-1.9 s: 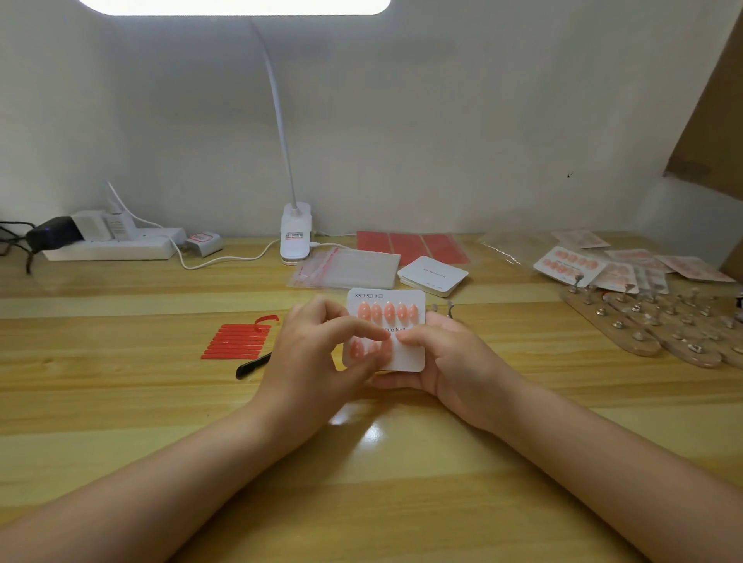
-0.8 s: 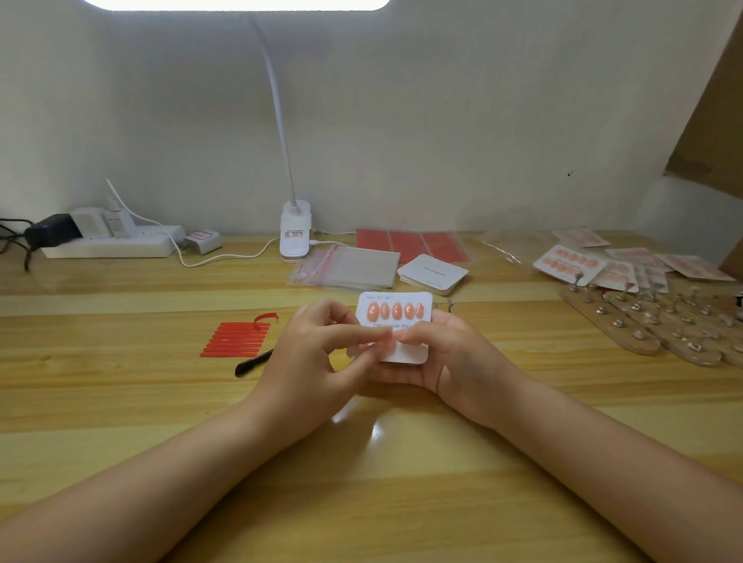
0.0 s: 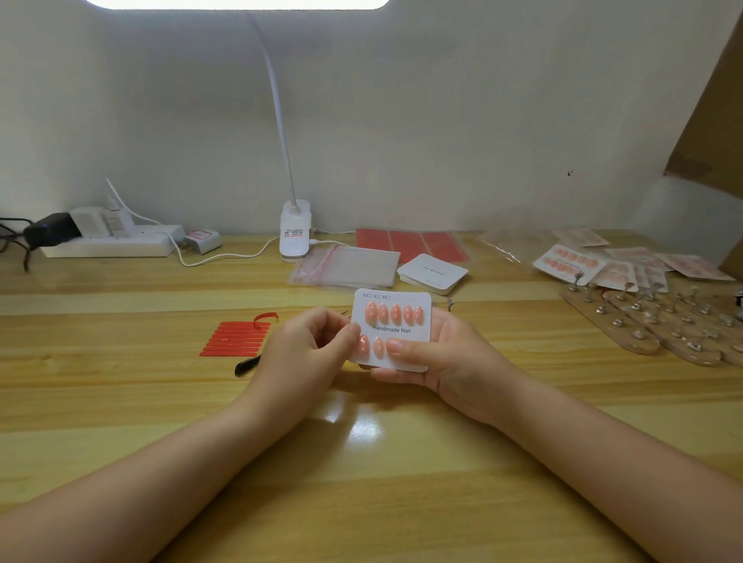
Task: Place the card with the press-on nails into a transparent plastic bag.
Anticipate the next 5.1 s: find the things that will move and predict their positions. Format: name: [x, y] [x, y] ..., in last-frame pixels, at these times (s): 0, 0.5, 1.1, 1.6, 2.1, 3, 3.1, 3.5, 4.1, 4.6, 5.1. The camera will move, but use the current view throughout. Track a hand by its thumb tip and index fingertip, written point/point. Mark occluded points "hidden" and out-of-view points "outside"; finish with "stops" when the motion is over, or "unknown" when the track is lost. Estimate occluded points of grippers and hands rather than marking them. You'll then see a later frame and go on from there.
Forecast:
white card with pink press-on nails: [390, 330] [383, 321] [383, 320] [385, 324] [394, 377] stops
small metal nail holder peg: hidden hidden hidden hidden [412, 315] [411, 325] [412, 325] [411, 318] [381, 334] [381, 333] [410, 313]
pink press-on nail: hidden hidden [389, 340] [393, 341] [400, 389] stops
pink press-on nail: hidden hidden hidden hidden [414, 305] [410, 318] [411, 318] [409, 313] [377, 333] [376, 330] [373, 325]
left hand: [356, 325]/[358, 339] [350, 322]/[354, 334] [352, 323]/[354, 333] [355, 328]/[348, 275] [365, 339]/[349, 296] [395, 376]/[378, 291] [397, 373]/[379, 289] [397, 360]/[386, 289] [380, 344]/[378, 325] [383, 342]/[377, 323] [375, 337]/[375, 313]
right hand: [382, 346]/[367, 313] [380, 342]/[375, 318] [385, 335]/[379, 312] [398, 304]/[389, 311] [424, 316]/[422, 333] [409, 324]/[408, 333] [414, 323]/[407, 331] [409, 318]/[401, 319] [387, 340]/[378, 333] [384, 344]/[379, 346] [406, 315]/[402, 321]

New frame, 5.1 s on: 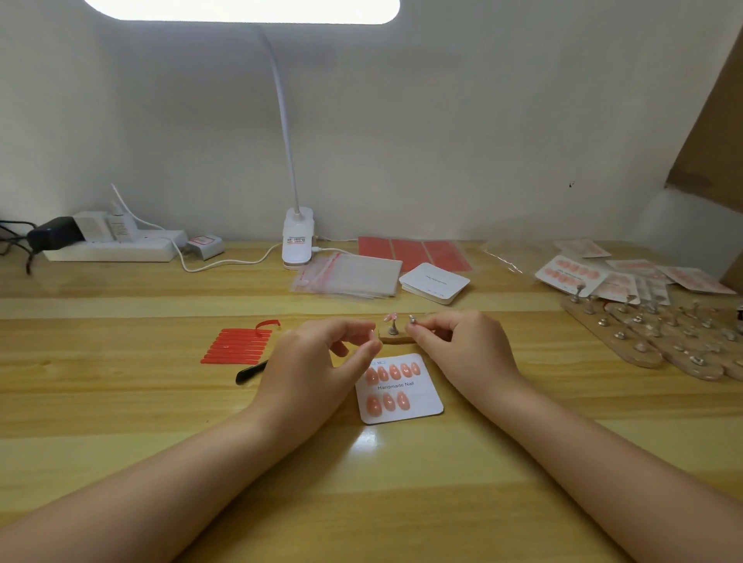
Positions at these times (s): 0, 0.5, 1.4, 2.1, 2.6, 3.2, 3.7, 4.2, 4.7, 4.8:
white card with pink press-on nails: [397, 388] [397, 388] [397, 388] [392, 387] [393, 388] [380, 355] [378, 340] [378, 322] [371, 327] [371, 326]
pink press-on nail: [403, 400] [403, 400] [403, 400] [399, 401] [401, 403] [386, 373] [379, 358] hidden hidden hidden
pink press-on nail: [375, 334] [376, 336] [385, 335] [379, 343] [375, 361] [365, 336] [375, 336] [377, 339] [380, 345] [381, 345]
left hand: [377, 346]/[378, 323] [376, 349]/[378, 329] [395, 362]/[387, 340] [388, 349]/[376, 335] [379, 365]/[374, 358] [362, 348]/[364, 327] [374, 340]/[370, 327] [377, 343]/[375, 338] stops
right hand: [408, 324]/[404, 331] [412, 325]/[420, 344] [379, 333]/[381, 355] [411, 421]/[405, 352] [412, 417]/[407, 347] [390, 367]/[386, 334] [400, 350]/[389, 342] [396, 333]/[387, 322] [392, 332]/[376, 324] [391, 332]/[375, 324]

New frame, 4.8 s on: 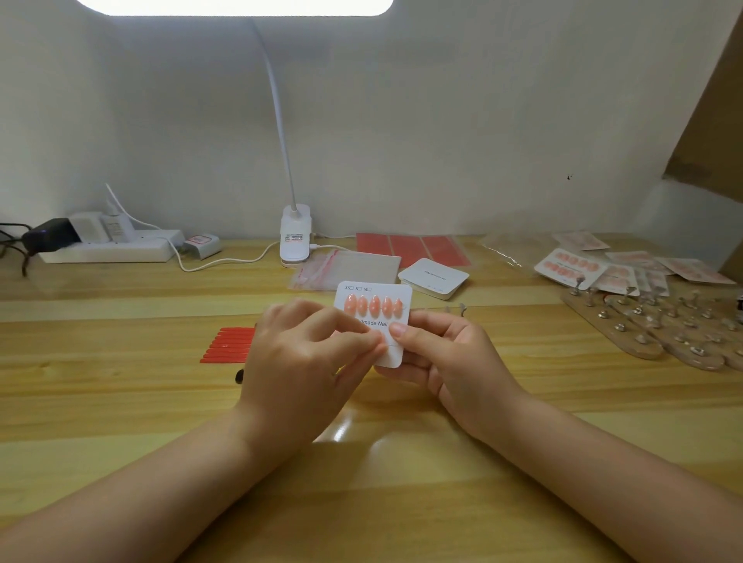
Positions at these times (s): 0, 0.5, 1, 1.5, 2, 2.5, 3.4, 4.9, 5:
white card with pink press-on nails: [370, 323] [377, 315] [375, 314] [378, 318] [379, 319] [379, 340] [385, 382] stops
small metal nail holder peg: [393, 321] [393, 321] [393, 321] [393, 321] [393, 321] [393, 321] [393, 321] [379, 340] [379, 340]
pink press-on nail: hidden hidden [375, 335] [381, 339] [382, 340] [383, 359] [389, 396] stops
pink press-on nail: [381, 341] [387, 337] [390, 337] [392, 345] [395, 354] [397, 362] [404, 395] stops
small pink press-on nail: [393, 311] [393, 311] [393, 311] [393, 311] [393, 311] [393, 311] [393, 311] [372, 338] [372, 338]
left hand: [381, 336]/[375, 339] [377, 344]/[385, 329] [353, 319]/[361, 319] [362, 328]/[365, 324] [364, 330]/[367, 319] [361, 331]/[350, 274] [408, 393]/[387, 303] [380, 344]/[373, 332] [379, 343]/[372, 333]
right hand: [390, 328]/[375, 320] [400, 320]/[384, 316] [397, 324]/[382, 319] [387, 335]/[386, 325] [388, 339]/[381, 325] [419, 299]/[407, 315] [408, 330]/[388, 317] [384, 348]/[378, 341] [385, 348]/[378, 341]

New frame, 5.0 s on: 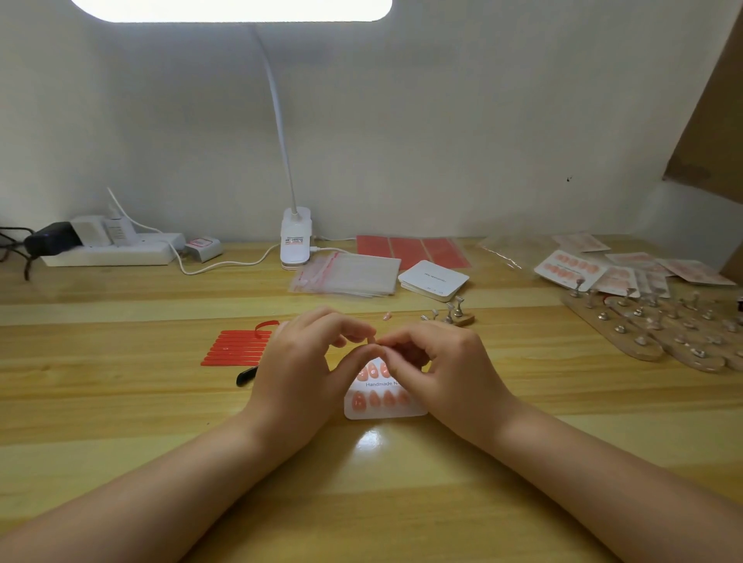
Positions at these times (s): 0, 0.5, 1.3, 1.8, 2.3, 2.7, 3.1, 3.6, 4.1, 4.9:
small metal nail holder peg: [378, 342] [378, 343] [376, 340] [375, 335] [371, 326] [371, 329] [374, 322] [414, 308] [408, 324] [405, 328]
small pink press-on nail: [371, 340] [371, 339] [372, 336] [367, 332] [361, 317] hidden hidden hidden hidden hidden
left hand: [378, 345]/[372, 335] [379, 346]/[370, 336] [357, 319]/[373, 328] [356, 322]/[369, 329] [354, 308]/[361, 318] [362, 307]/[370, 326] [360, 302]/[368, 325] [337, 286]/[355, 302] [356, 319]/[368, 325] [362, 327]/[365, 333]
right hand: [384, 350]/[377, 344] [381, 351]/[377, 351] [383, 348]/[376, 347] [385, 341]/[376, 341] [381, 334]/[369, 334] [370, 341]/[372, 341] [376, 335]/[370, 338] [409, 317]/[408, 318] [408, 324]/[403, 325] [405, 330]/[398, 329]

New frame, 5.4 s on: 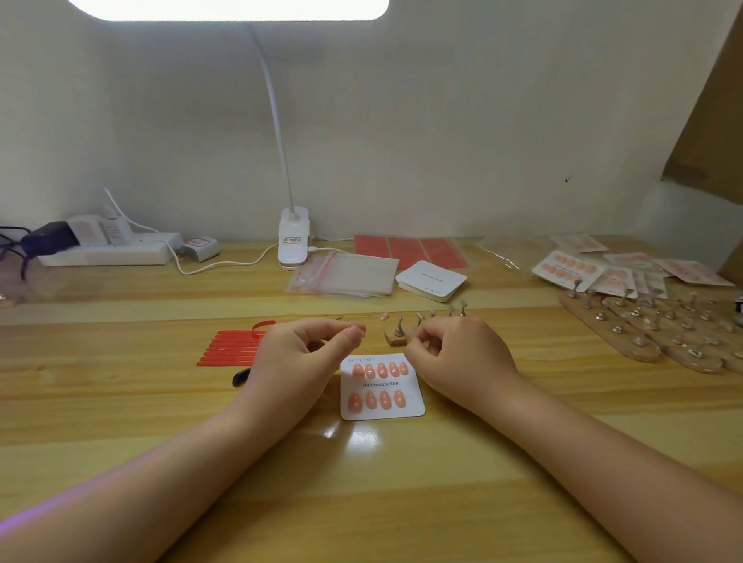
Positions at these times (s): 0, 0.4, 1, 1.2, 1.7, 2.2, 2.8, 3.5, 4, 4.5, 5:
white card with pink press-on nails: [381, 385] [381, 385] [381, 385] [381, 385] [377, 387] [373, 366] [358, 342] [364, 304] [367, 301] [364, 304] [371, 294]
pink press-on nail: [385, 399] [385, 399] [385, 399] [385, 399] [382, 401] [377, 386] [361, 361] hidden hidden hidden [373, 316]
pink press-on nail: [399, 399] [399, 399] [399, 399] [399, 399] [397, 400] [391, 385] [376, 361] hidden hidden hidden [388, 319]
small pink press-on nail: [361, 329] [369, 334] [376, 338] [369, 337] hidden hidden hidden [391, 319] [393, 314] [389, 329] [401, 321]
left hand: [359, 329]/[367, 327] [364, 339]/[374, 315] [375, 346]/[380, 325] [367, 349]/[374, 325] [359, 344]/[362, 329] [342, 334]/[345, 322] [332, 312]/[333, 293] [382, 325]/[386, 308] [383, 324]/[397, 298] [384, 326]/[381, 321] [358, 306]/[337, 257]
right hand: [412, 342]/[411, 354] [375, 336]/[375, 364] [380, 336]/[371, 356] [384, 341]/[383, 358] [402, 429]/[394, 354] [396, 407]/[394, 329] [395, 342]/[383, 325] [400, 303]/[390, 284] [403, 299]/[395, 280] [401, 303]/[393, 282] [412, 296]/[406, 281]

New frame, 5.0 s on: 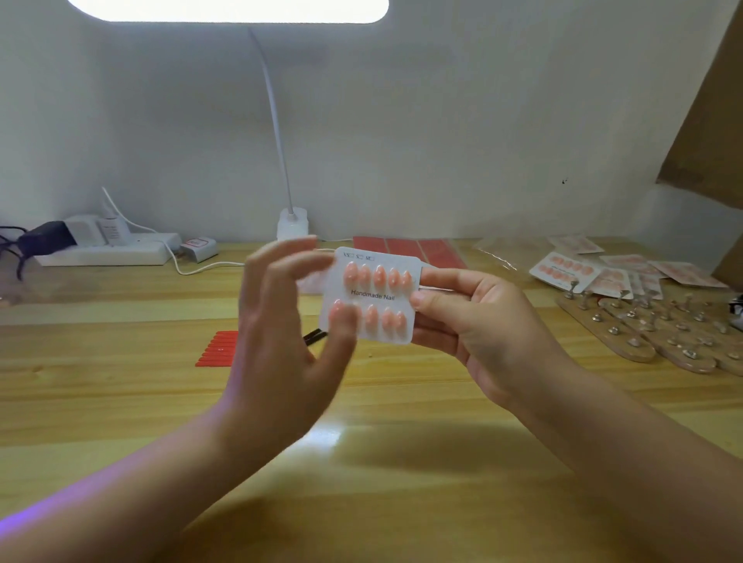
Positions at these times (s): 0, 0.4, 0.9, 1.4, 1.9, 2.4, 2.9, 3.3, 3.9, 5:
white card with pink press-on nails: [370, 295] [358, 289] [367, 312] [366, 314] [366, 323] [384, 331] [365, 376] [359, 385] stops
transparent plastic bag: hidden hidden hidden hidden hidden hidden [347, 275] [348, 275] [355, 313] [410, 271]
pink press-on nail: [371, 317] [360, 311] [374, 331] [372, 334] [372, 343] [389, 350] [373, 388] [370, 395] stops
pink press-on nail: [387, 319] [375, 313] [389, 329] [387, 333] [386, 342] [403, 348] [384, 380] [382, 389] stops
small pink press-on nail: [399, 322] [387, 314] hidden hidden hidden [414, 345] [394, 374] [392, 385] stops
left hand: [357, 307]/[336, 258] [348, 296]/[357, 300] [356, 318]/[363, 322] [357, 321]/[361, 327] [359, 332]/[355, 312] [365, 319]/[348, 294] [341, 276]/[339, 253] [347, 289]/[345, 281] [364, 259]/[377, 267] [369, 263]/[376, 284]
right hand: [410, 297]/[405, 282] [390, 315]/[385, 294] [392, 325]/[390, 318] [393, 327]/[390, 323] [393, 333]/[389, 331] [408, 321]/[409, 346] [383, 345]/[388, 351] [387, 341]/[389, 348] [392, 298]/[381, 291] [426, 295]/[422, 283]

